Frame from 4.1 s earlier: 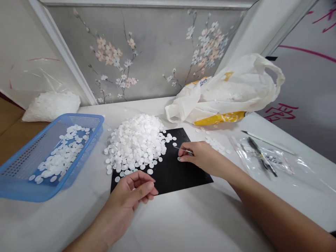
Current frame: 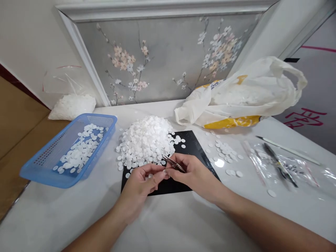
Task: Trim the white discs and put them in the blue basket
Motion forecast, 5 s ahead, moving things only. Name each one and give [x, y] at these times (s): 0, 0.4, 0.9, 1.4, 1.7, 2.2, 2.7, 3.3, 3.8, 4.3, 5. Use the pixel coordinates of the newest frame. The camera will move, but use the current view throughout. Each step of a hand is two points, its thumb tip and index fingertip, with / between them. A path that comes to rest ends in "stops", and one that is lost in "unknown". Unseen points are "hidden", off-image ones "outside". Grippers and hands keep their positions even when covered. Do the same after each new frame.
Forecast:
small metal thread snips: [174, 164] [171, 165] [166, 173] [165, 173] [165, 173] [165, 173] [174, 165] [193, 151] [170, 173] [160, 203] [207, 161]
small white disc: [165, 172] [158, 171] [157, 172] [158, 172] [158, 172] [158, 172] [158, 173] hidden hidden hidden hidden
left hand: [164, 169]/[167, 172] [161, 169]/[161, 170] [161, 171]/[159, 175] [161, 171]/[161, 175] [161, 171]/[161, 175] [162, 171]/[161, 175] [162, 173]/[164, 173] [125, 148]/[128, 149] [118, 150]/[121, 142] [130, 153]/[134, 156] [137, 167]/[141, 170]
right hand: [167, 170]/[170, 172] [173, 167]/[161, 158] [171, 174]/[159, 164] [170, 175]/[159, 164] [170, 176]/[159, 165] [171, 176]/[159, 166] [174, 168]/[162, 158] [185, 147]/[188, 156] [165, 173]/[162, 175] [159, 195]/[142, 184] [211, 167]/[196, 151]

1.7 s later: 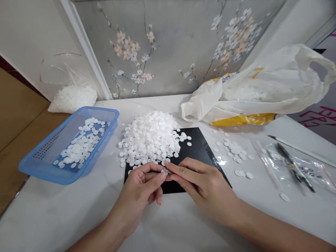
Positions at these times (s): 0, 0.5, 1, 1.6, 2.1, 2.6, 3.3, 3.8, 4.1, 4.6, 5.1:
small metal thread snips: [171, 173] [171, 173] [181, 164] [201, 150] [175, 171] [164, 203] [215, 160] [172, 164] [188, 166] [183, 168] [192, 168]
small white disc: hidden hidden hidden hidden hidden hidden hidden hidden [173, 165] [163, 169] [178, 171]
left hand: [167, 171]/[166, 174] [168, 170]/[166, 174] [168, 172]/[169, 172] [128, 144]/[130, 145] [120, 146]/[124, 137] [133, 150]/[137, 153] [140, 164]/[144, 167] [157, 159]/[158, 165] [158, 168]/[157, 175] [166, 168]/[166, 163] [181, 170]/[186, 166]
right hand: [177, 176]/[165, 164] [177, 176]/[164, 165] [182, 167]/[167, 156] [192, 145]/[195, 154] [169, 171]/[166, 173] [163, 194]/[145, 182] [219, 167]/[203, 149] [169, 157]/[171, 160] [186, 161]/[180, 165] [176, 167]/[174, 169] [183, 166]/[183, 174]

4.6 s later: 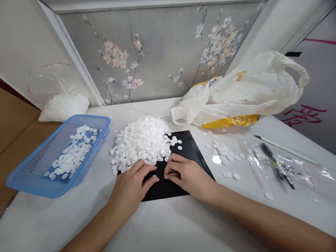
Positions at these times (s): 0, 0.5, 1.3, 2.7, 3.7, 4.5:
small metal thread snips: [174, 174] [180, 175] [169, 171] [170, 175] [175, 177] [177, 162]
small white disc: [155, 176] [168, 178] [160, 172] [164, 176] [116, 170] hidden
left hand: [156, 176]/[158, 170] [170, 178]/[175, 173] [162, 168]/[163, 170] [165, 171]/[167, 174] [123, 151]/[122, 165] [155, 177]/[154, 182]
right hand: [167, 174]/[165, 176] [172, 173]/[172, 181] [176, 174]/[163, 159] [176, 177]/[163, 166] [173, 172]/[163, 174] [168, 167]/[170, 172]

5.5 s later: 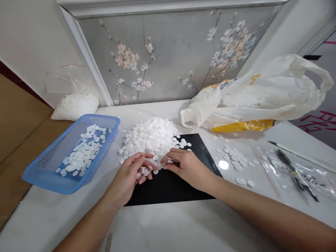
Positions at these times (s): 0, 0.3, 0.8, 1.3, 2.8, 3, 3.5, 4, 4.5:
small metal thread snips: [169, 163] [173, 165] [186, 166] [189, 159] [181, 163] [175, 167] [173, 171] stops
left hand: [147, 154]/[152, 157] [148, 157]/[150, 161] [155, 172]/[155, 174] [168, 169]/[163, 178] [169, 168]/[169, 170] [169, 169]/[169, 169] [168, 168]/[169, 172] [170, 171]/[168, 174] [170, 172]/[167, 174]
right hand: [165, 165]/[162, 165] [168, 167]/[171, 173] [181, 175]/[182, 178] [181, 168]/[185, 172] [182, 163]/[173, 167] [181, 169]/[169, 160] [182, 176]/[169, 163] stops

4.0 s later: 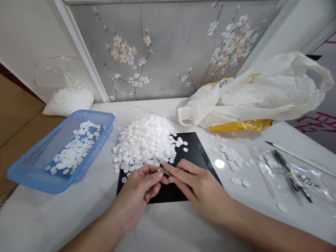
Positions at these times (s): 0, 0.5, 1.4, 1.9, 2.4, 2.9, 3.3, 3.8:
small metal thread snips: [166, 172] [167, 173] [166, 174] [166, 174] [166, 174] [166, 173] [172, 176] [178, 180]
small white disc: [160, 172] [161, 173] [161, 172] [160, 173] [161, 173] [161, 174] [159, 172] [147, 173]
left hand: [164, 171]/[162, 174] [164, 172]/[161, 174] [163, 171]/[161, 173] [164, 170]/[162, 174] [163, 171]/[161, 175] [163, 172]/[161, 176] [162, 169]/[163, 172] [151, 165]/[155, 168]
right hand: [175, 177]/[162, 164] [175, 177]/[162, 165] [175, 177]/[162, 166] [175, 177]/[162, 167] [174, 178]/[162, 166] [175, 178]/[162, 168] [183, 162]/[171, 153] [177, 180]/[174, 182]

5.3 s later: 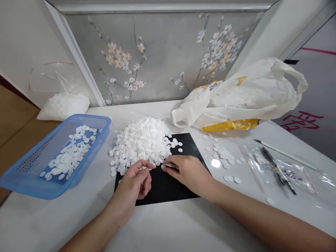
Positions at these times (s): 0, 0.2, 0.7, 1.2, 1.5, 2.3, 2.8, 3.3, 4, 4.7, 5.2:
small metal thread snips: [171, 166] [175, 165] [181, 170] [174, 164] [173, 166] [179, 161] [180, 158] [171, 167] [178, 154] [164, 165] [175, 153]
left hand: [152, 168]/[154, 170] [155, 170]/[158, 168] [164, 174]/[163, 182] [152, 167]/[154, 172] [156, 169]/[158, 173] [155, 166]/[151, 173] [148, 158]/[145, 178] [148, 167]/[151, 168] [150, 171]/[150, 175] [149, 167]/[147, 175] [148, 164]/[142, 173]
right hand: [167, 167]/[169, 170] [168, 165]/[170, 171] [166, 173]/[165, 176] [167, 166]/[164, 166] [168, 166]/[167, 171] [170, 164]/[175, 169] [175, 169]/[179, 168] [168, 170]/[168, 171] [170, 163]/[174, 163] [164, 165]/[159, 166] [166, 157]/[165, 159]

